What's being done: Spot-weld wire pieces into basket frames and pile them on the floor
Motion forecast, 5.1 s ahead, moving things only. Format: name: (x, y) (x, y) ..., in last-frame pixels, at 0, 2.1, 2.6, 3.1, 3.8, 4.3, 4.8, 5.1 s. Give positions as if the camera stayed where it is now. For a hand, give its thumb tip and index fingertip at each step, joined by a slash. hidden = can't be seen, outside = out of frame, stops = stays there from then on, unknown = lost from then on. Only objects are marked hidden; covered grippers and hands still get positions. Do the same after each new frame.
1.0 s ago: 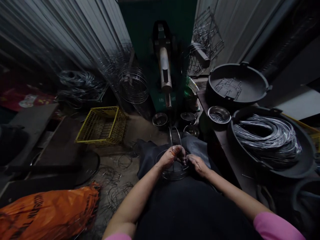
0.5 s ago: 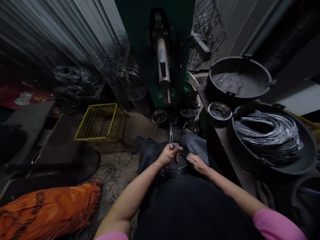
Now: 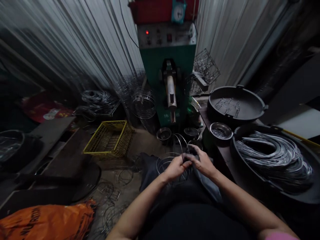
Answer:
round wire basket frame with handle: (175, 163) (178, 167) (178, 156) (179, 154) (180, 153) (180, 153) (180, 150) (180, 150)
right hand: (189, 154)/(188, 146) (181, 131)/(177, 129) (180, 124)/(176, 123) (180, 124)/(176, 123) (180, 124)/(176, 123) (179, 122)/(177, 124) (181, 121)/(182, 125) (181, 122)/(182, 125)

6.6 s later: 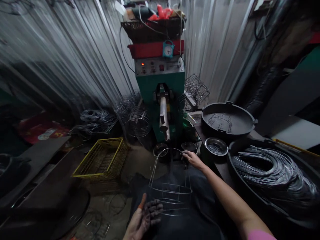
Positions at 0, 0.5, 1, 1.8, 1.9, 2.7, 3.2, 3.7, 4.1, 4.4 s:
round wire basket frame with handle: (170, 188) (168, 189) (166, 192) (161, 179) (161, 180) (165, 166) (161, 159) stops
small metal piece: hidden hidden hidden (171, 159) (171, 160) (172, 149) (169, 143) (169, 139) hidden hidden
left hand: (146, 196)/(156, 203) (153, 198)/(152, 195) (164, 206)/(163, 201) (163, 188)/(161, 184) (163, 187)/(162, 185) (164, 170)/(162, 169) (162, 162)/(160, 161) (161, 157)/(159, 156) stops
right hand: (182, 154)/(179, 154) (213, 149)/(213, 148) (215, 149)/(215, 147) (170, 158)/(173, 163) (170, 158)/(173, 163) (171, 148)/(175, 153) (169, 142)/(172, 146) (168, 139)/(171, 143) (172, 137)/(173, 138) (172, 138)/(170, 138)

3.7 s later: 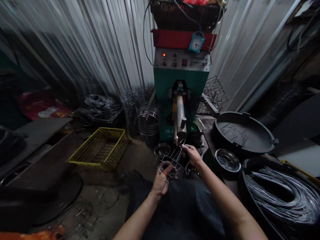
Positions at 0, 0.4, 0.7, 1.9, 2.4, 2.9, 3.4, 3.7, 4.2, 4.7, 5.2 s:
round wire basket frame with handle: (170, 163) (170, 163) (170, 164) (166, 163) (165, 164) (166, 165) (183, 194) (183, 199) (179, 188) (177, 194) (174, 199)
left hand: (172, 167)/(169, 164) (173, 166)/(170, 163) (173, 166)/(169, 163) (169, 162)/(165, 160) (168, 164)/(164, 162) (168, 163)/(164, 161) (165, 182)/(172, 179) outside/(189, 220) (177, 197)/(173, 189) (173, 201)/(173, 196) (170, 210)/(168, 198)
right hand: (181, 146)/(184, 150) (186, 144)/(185, 144) (184, 144)/(182, 144) (189, 145)/(186, 142) (199, 183)/(195, 181) (197, 189)/(192, 186) (195, 199)/(194, 205) (175, 183)/(178, 190) (228, 160)/(226, 158) unknown

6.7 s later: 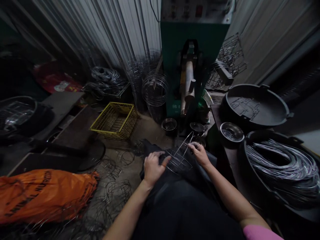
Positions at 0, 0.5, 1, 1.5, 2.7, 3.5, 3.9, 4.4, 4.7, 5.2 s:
round wire basket frame with handle: (178, 159) (184, 158) (185, 157) (186, 157) (183, 144) (178, 134) stops
small metal piece: (187, 144) (189, 146) (191, 146) (191, 144) (192, 129) (189, 119) (189, 116) hidden hidden hidden
left hand: (170, 158)/(166, 154) (186, 152)/(181, 151) (192, 153)/(182, 150) (191, 150)/(182, 149) (190, 135)/(182, 134) (188, 123)/(181, 123) (187, 120)/(181, 119) (187, 120)/(181, 120) (185, 118)/(178, 119) (184, 118)/(178, 118)
right hand: (189, 144)/(190, 149) (189, 146)/(190, 150) (192, 145)/(192, 150) (192, 144)/(191, 149) (192, 128)/(191, 134) (189, 118)/(189, 123) (189, 115)/(189, 120) (188, 125)/(185, 127) (183, 135)/(180, 134) (181, 136)/(178, 135)

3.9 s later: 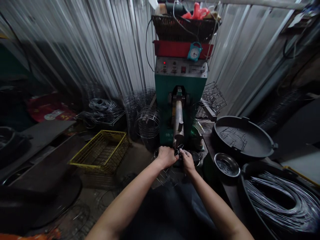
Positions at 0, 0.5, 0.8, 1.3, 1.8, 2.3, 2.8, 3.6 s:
round wire basket frame with handle: (167, 168) (170, 169) (169, 171) (168, 170) (164, 171) (173, 182) (171, 216) (174, 195)
left hand: (179, 155)/(173, 153) (178, 154)/(172, 154) (176, 152)/(169, 152) (175, 152)/(169, 152) (175, 151)/(169, 151) (179, 176)/(172, 169) (155, 195)/(152, 203) (161, 197)/(161, 187)
right hand: (180, 149)/(180, 154) (179, 161)/(177, 163) (175, 174)/(172, 172) (172, 174)/(169, 173) (170, 173)/(166, 172) (173, 198)/(169, 197) outside/(183, 235) (190, 212)/(186, 211)

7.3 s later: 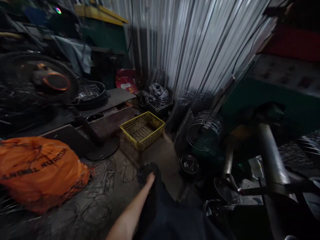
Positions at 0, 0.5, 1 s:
round wire basket frame: (205, 131) (203, 134) (207, 154)

